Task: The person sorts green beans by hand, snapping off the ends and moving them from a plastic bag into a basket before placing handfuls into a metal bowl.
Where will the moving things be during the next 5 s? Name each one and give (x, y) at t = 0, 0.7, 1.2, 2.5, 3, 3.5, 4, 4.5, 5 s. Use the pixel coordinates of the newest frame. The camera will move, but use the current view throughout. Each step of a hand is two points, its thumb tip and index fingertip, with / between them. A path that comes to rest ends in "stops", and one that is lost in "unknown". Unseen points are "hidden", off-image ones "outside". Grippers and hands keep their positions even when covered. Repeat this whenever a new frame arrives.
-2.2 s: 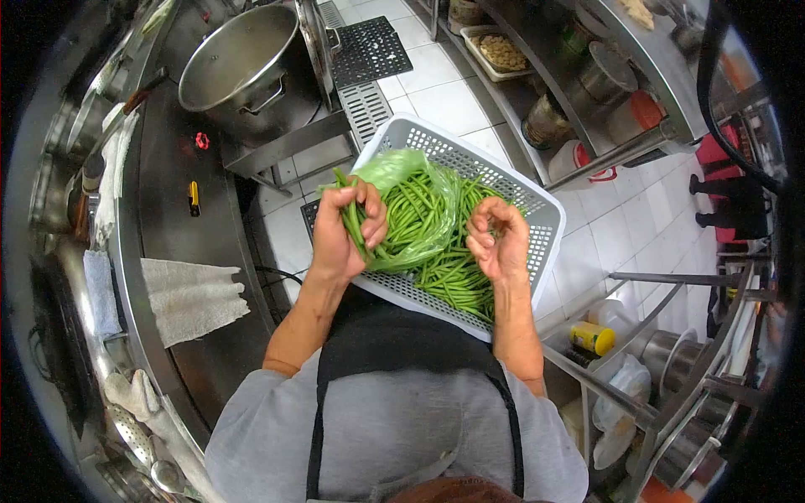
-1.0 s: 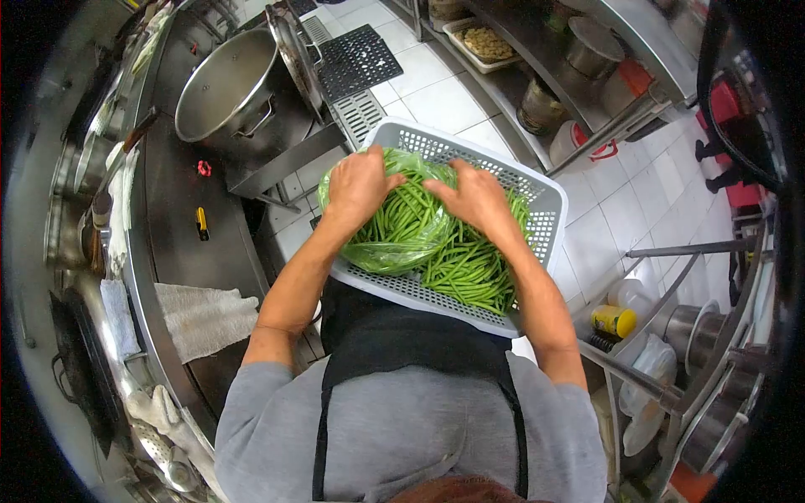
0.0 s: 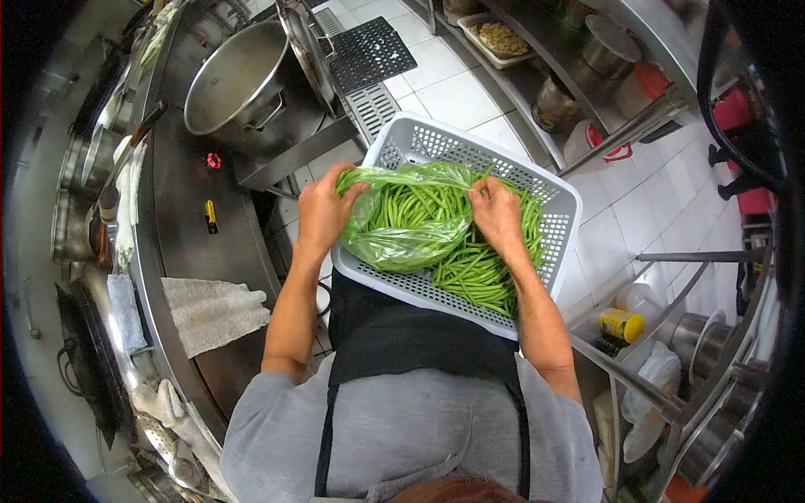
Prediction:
green plastic bag of beans: (406, 218) (392, 223) (390, 226) (410, 227) (393, 222) (409, 219) (397, 223) (396, 214) (396, 214)
handful of green beans: hidden hidden hidden (369, 223) (356, 221) hidden hidden hidden (401, 218)
left hand: (369, 185)/(349, 172) (372, 227)/(365, 202) (382, 243)/(348, 227) (381, 237)/(368, 235) (366, 223)/(358, 210) (395, 242)/(380, 232) (417, 275)/(423, 253) (446, 236)/(438, 222) (423, 223)/(417, 213)
right hand: (471, 192)/(477, 188) (379, 195)/(371, 177) (379, 198)/(397, 183) (377, 210)/(389, 200) (629, 312)/(621, 291) outside outside outside/(662, 502) outside/(660, 502)

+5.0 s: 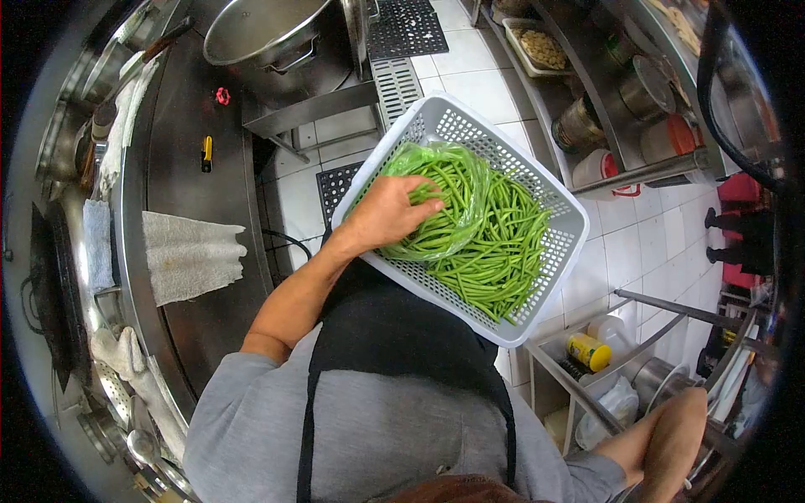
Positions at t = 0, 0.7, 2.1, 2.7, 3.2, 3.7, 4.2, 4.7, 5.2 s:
handful of green beans: (418, 197) (388, 174) (422, 225) (446, 231) (455, 244) (458, 228) (422, 190) (407, 179) (436, 226)
left hand: (441, 209)/(435, 197) (419, 171)/(419, 180) (445, 226)/(444, 227) (474, 238)/(461, 243) (473, 236)/(457, 257) (481, 235)/(474, 245) (452, 188)/(452, 178) (435, 177)/(437, 180) (466, 234)/(457, 231)
right hand: outside outside (469, 226)/(465, 216) (480, 222)/(480, 222) (481, 224)/(481, 224) (534, 219)/(525, 228) (483, 235)/(459, 232) (462, 239)/(447, 244) (477, 243)/(467, 253)

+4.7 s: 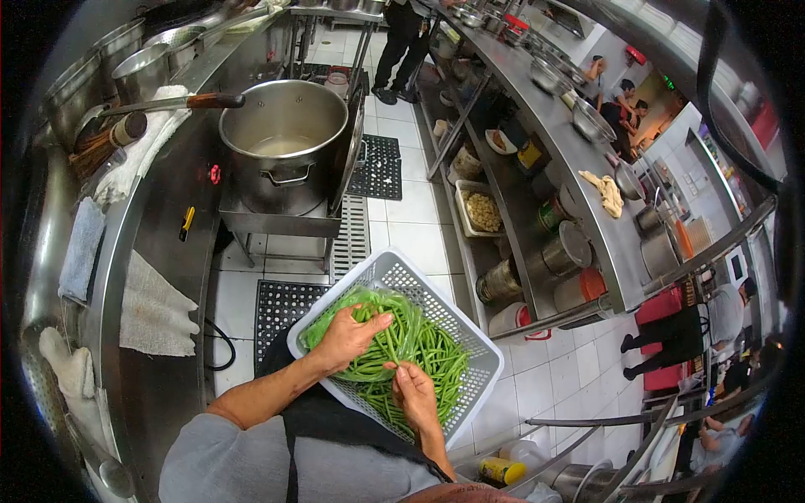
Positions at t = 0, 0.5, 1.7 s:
handful of green beans: (366, 316) (384, 355) (375, 312)
left hand: (389, 318)/(388, 321) (407, 363)/(399, 360) (393, 327)/(388, 317)
right hand: (398, 368)/(385, 371) (408, 372)/(399, 379) (445, 374)/(436, 371)

